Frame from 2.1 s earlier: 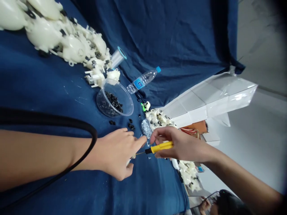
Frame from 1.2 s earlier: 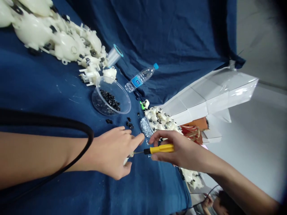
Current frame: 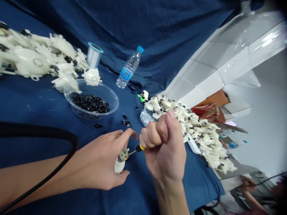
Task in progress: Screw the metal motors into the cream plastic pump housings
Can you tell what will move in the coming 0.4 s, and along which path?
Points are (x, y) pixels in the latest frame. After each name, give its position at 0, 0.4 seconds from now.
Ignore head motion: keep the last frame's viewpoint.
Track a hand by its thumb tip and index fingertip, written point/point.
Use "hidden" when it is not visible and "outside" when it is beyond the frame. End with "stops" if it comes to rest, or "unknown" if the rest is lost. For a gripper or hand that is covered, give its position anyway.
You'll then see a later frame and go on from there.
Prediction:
yellow-handled screwdriver: (142, 147) (149, 153)
cream pump housing with metal motor: (121, 161) (122, 169)
right hand: (168, 108)/(167, 141) (180, 111)/(170, 141)

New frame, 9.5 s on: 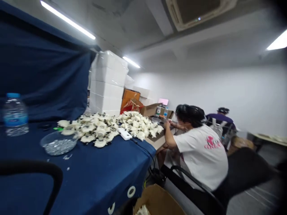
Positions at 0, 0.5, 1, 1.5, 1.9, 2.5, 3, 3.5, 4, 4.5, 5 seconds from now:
yellow-handled screwdriver: hidden hidden hidden (12, 169) (23, 176) (2, 186) outside outside outside outside outside
cream pump housing with metal motor: hidden (18, 212) outside outside outside outside outside (30, 211) outside outside outside
small black clip with screw: hidden hidden outside outside (2, 192) hidden hidden outside outside outside outside

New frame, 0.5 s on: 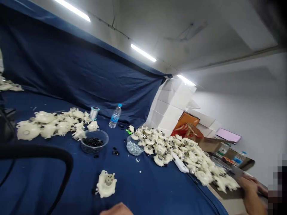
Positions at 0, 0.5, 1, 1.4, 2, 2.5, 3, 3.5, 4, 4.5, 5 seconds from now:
yellow-handled screwdriver: hidden hidden (133, 164) (125, 166) (121, 168) (119, 166) (121, 163) (121, 164) (120, 166) (120, 165) (129, 151)
cream pump housing with metal motor: (106, 184) (109, 192) (107, 196) (101, 194) (108, 205) (112, 197) (109, 188) (108, 193) (108, 203) stops
small black clip with screw: hidden (116, 172) (116, 171) (116, 170) hidden hidden (113, 163) (112, 165) (112, 168) (112, 168) (114, 171)

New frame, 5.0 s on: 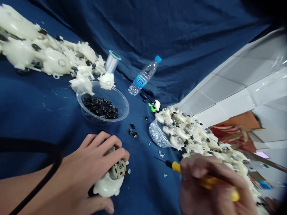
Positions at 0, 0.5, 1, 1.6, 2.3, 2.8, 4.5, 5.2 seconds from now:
yellow-handled screwdriver: (191, 173) (171, 170) (171, 170) (172, 171) (176, 173) (180, 171) hidden (156, 168)
cream pump housing with metal motor: (110, 178) (110, 178) (110, 178) (111, 180) (109, 181) (109, 182) (115, 179) (116, 181)
left hand: (107, 193)/(125, 166) (104, 191)/(127, 164) (105, 186)/(128, 161) (104, 187)/(129, 165) (105, 185)/(128, 163) (107, 185)/(131, 164) (107, 189)/(130, 168) (115, 197)/(127, 169)
right hand: (215, 174)/(211, 168) (207, 159)/(208, 166) (206, 159)/(207, 167) (213, 169)/(208, 173) (184, 166)/(197, 174) (185, 163)/(191, 159) unknown

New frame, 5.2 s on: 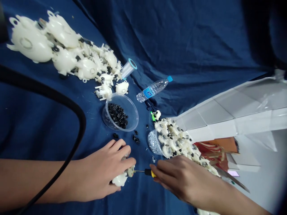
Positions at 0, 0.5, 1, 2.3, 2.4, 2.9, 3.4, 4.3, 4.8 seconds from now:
yellow-handled screwdriver: (153, 173) (151, 175) (147, 170) (153, 175) (157, 170) (156, 171) (156, 172) (154, 172) (153, 166)
cream pump housing with metal motor: (123, 176) (122, 175) (120, 174) (118, 178) (121, 177) (121, 174) (122, 176) (120, 175) (119, 170)
left hand: (121, 186)/(132, 169) (119, 183)/(131, 169) (116, 175)/(130, 169) (119, 177)/(131, 169) (120, 179)/(131, 170) (117, 178)/(128, 168) (118, 178)/(128, 169) (118, 182)/(128, 169) (118, 181)/(129, 167)
right hand: (157, 176)/(154, 177) (154, 178)/(151, 183) (143, 171)/(150, 173) (148, 176)/(151, 178) (144, 175)/(152, 178) unknown

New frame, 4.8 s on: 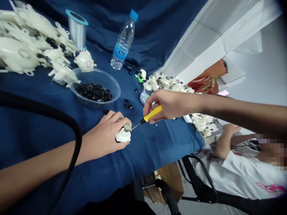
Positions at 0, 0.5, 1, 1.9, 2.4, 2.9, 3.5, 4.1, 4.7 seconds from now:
yellow-handled screwdriver: (148, 117) (148, 116) (155, 115) (163, 125) (158, 126) (154, 126) (169, 126) (170, 127) (187, 132)
small black clip with screw: hidden hidden hidden (131, 140) (134, 140) (137, 138) (141, 135) (135, 142) (135, 142)
left hand: (127, 140)/(130, 128) (126, 145)/(132, 129) (125, 142)/(131, 130) (127, 139)/(128, 133) (127, 136)/(126, 133) (127, 133)/(125, 132) (126, 133)/(126, 131) stops
right hand: (148, 123)/(146, 118) (151, 118)/(149, 116) (153, 109)/(156, 106) (169, 103)/(171, 127) unknown

